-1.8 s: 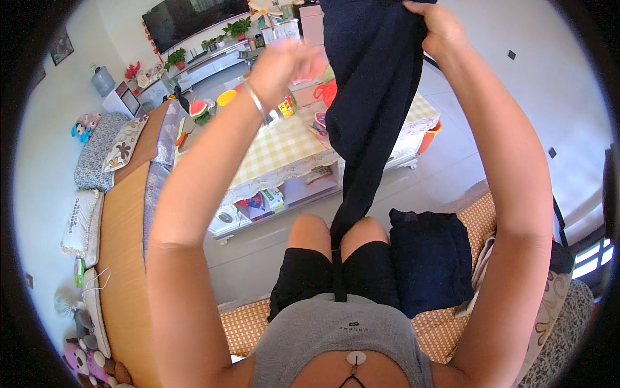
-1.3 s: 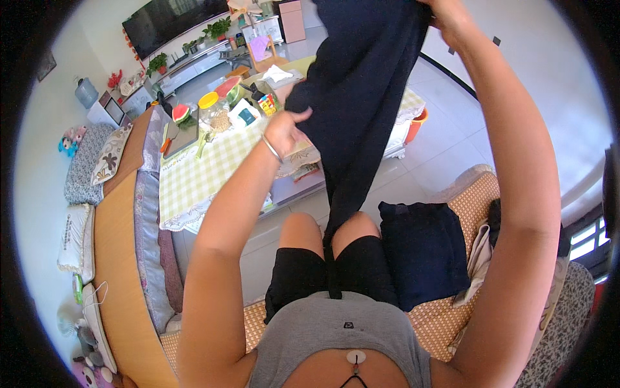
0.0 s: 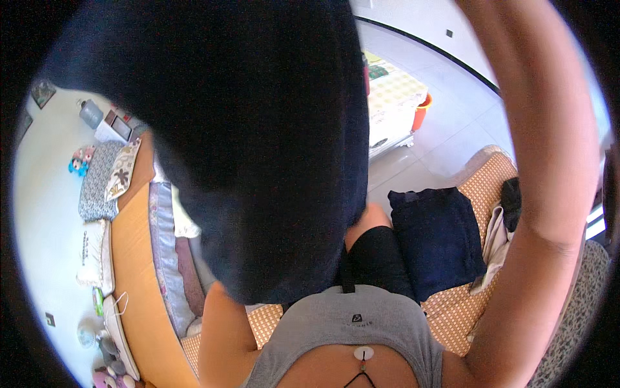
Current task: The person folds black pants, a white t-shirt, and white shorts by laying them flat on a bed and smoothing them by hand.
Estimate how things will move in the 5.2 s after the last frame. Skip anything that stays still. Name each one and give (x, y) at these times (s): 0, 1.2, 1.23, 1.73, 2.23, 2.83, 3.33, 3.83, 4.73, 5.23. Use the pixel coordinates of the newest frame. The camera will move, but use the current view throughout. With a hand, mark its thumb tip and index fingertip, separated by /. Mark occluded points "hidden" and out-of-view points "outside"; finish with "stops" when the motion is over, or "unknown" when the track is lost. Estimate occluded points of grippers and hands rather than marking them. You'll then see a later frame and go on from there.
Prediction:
navy-black pants: (266, 145) (334, 180) (335, 177) (329, 146) (341, 135) (340, 140) (338, 141) (347, 139) (336, 146) (338, 147)
left hand: (269, 255)/(275, 225) (299, 156)/(321, 155) (293, 153)/(316, 153) (278, 105)/(284, 104) (312, 95)/(299, 77) (316, 90)/(299, 51) (332, 92)/(326, 64) (315, 112)/(322, 100) (303, 117)/(285, 99) (316, 117)/(306, 97)

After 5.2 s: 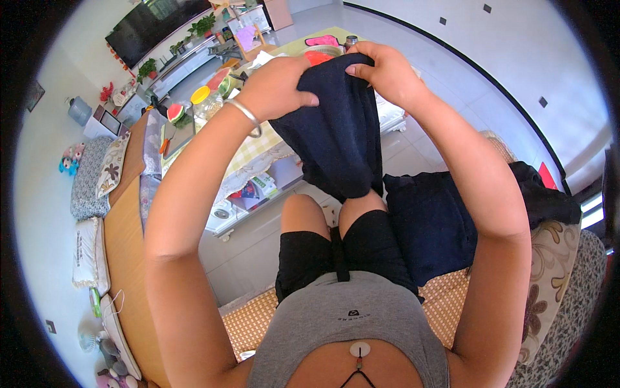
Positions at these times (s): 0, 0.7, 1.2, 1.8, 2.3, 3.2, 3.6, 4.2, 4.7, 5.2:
navy-black pants: (336, 126) (357, 80) (327, 52) (371, 226) (364, 232) (363, 228) (347, 222) (350, 229) (378, 227) (411, 196)
left hand: (314, 95)/(304, 75) outside outside (257, 216)/(261, 209) (258, 228)/(254, 221) (279, 226)/(272, 217) (337, 256)/(336, 237) (291, 255)/(287, 239) (254, 236)/(266, 233) (383, 198)/(396, 168)
right hand: (351, 67)/(350, 55) (317, 238)/(310, 229) (426, 114)/(423, 98) (501, 237)/(505, 230) (372, 223)/(373, 210) (357, 218)/(366, 205) (309, 200)/(302, 197) (335, 209)/(344, 198) (325, 250)/(325, 222) (396, 197)/(376, 189)

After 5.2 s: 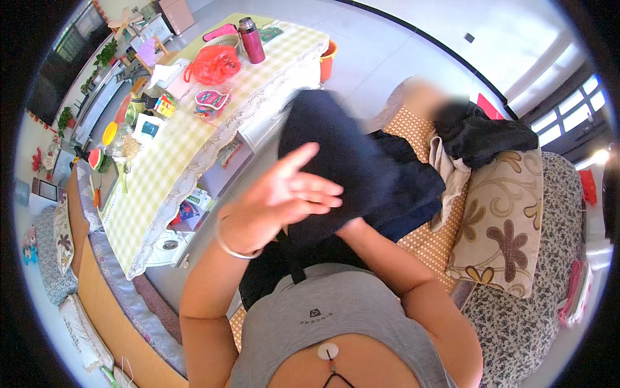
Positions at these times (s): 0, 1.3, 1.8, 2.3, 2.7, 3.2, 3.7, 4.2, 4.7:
navy-black pants: (344, 170) (426, 139) (383, 190) (375, 190) stops
charcoal gray leggings: (477, 134) (477, 134) (477, 134) (477, 134) (474, 126) (471, 15) (241, 51) (168, 190) (146, 199)
left hand: (299, 200)/(310, 154) (395, 100)/(405, 85) (369, 175)/(360, 138) (357, 197)/(354, 165) (221, 215)/(220, 211) (199, 249)/(199, 247) (128, 199)/(149, 172) (119, 194)/(126, 163) (94, 233)/(81, 190)
right hand: (325, 178)/(302, 176) (501, 183)/(501, 169) (427, 213)/(447, 194) (463, 175)/(467, 171) (483, 138)/(481, 139) outside unknown

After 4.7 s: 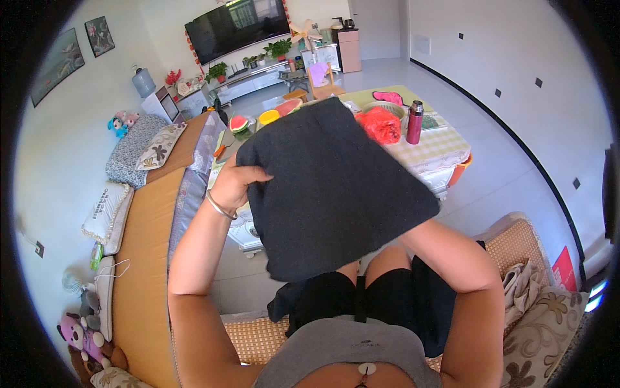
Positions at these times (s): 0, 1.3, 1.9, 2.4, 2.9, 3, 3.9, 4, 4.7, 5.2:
charcoal gray leggings: (329, 189) (344, 152) (364, 157) (355, 158) (391, 148) (403, 149) (428, 167) (431, 179) (364, 295) (370, 296)
left hand: (267, 174)/(278, 141) (249, 83)/(249, 79) (264, 94)/(266, 92) (283, 61)/(299, 59) (342, 174)/(346, 172) (357, 210)/(362, 207) (340, 156)/(368, 151) (364, 173)/(388, 169) (347, 261)/(363, 230) (349, 273)/(362, 258)
right hand: (327, 201)/(316, 187) (443, 104)/(441, 102) (438, 124)/(439, 112) (416, 116)/(409, 93) (423, 50)/(412, 25) (432, 41)/(422, 16) unknown

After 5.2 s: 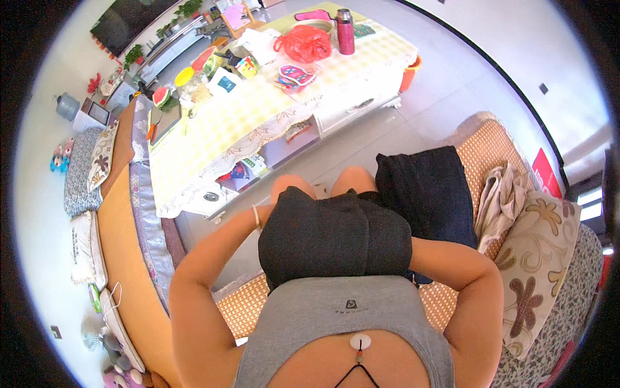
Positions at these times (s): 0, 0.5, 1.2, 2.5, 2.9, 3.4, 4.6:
charcoal gray leggings: (334, 236) (351, 208) (436, 149) (422, 183) (426, 204) (433, 207) (433, 207)
left hand: (305, 216)/(315, 194) (295, 185)/(328, 164) (410, 136)/(415, 121) (356, 41)/(375, 45) (469, 187)/(471, 186) (444, 193)/(447, 185) (265, 202)/(255, 185)
right hand: (313, 228)/(304, 221) (345, 192)/(327, 189) (524, 152)/(504, 140) (458, 228)/(456, 219) (460, 230)/(459, 227) (440, 209)/(457, 190) (518, 274)/(521, 269)

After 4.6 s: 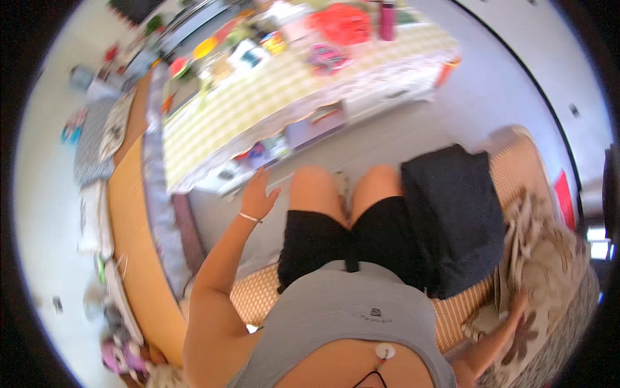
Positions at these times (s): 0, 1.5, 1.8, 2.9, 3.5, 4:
light beige shorts: (523, 238) (499, 78) (418, 50) (299, 172) (352, 118) (355, 82)
left hand: (277, 192)/(267, 173) (480, 130)/(481, 87) outside (182, 82)/(249, 37) (186, 46)/(198, 20) (163, 35)/(159, 18)

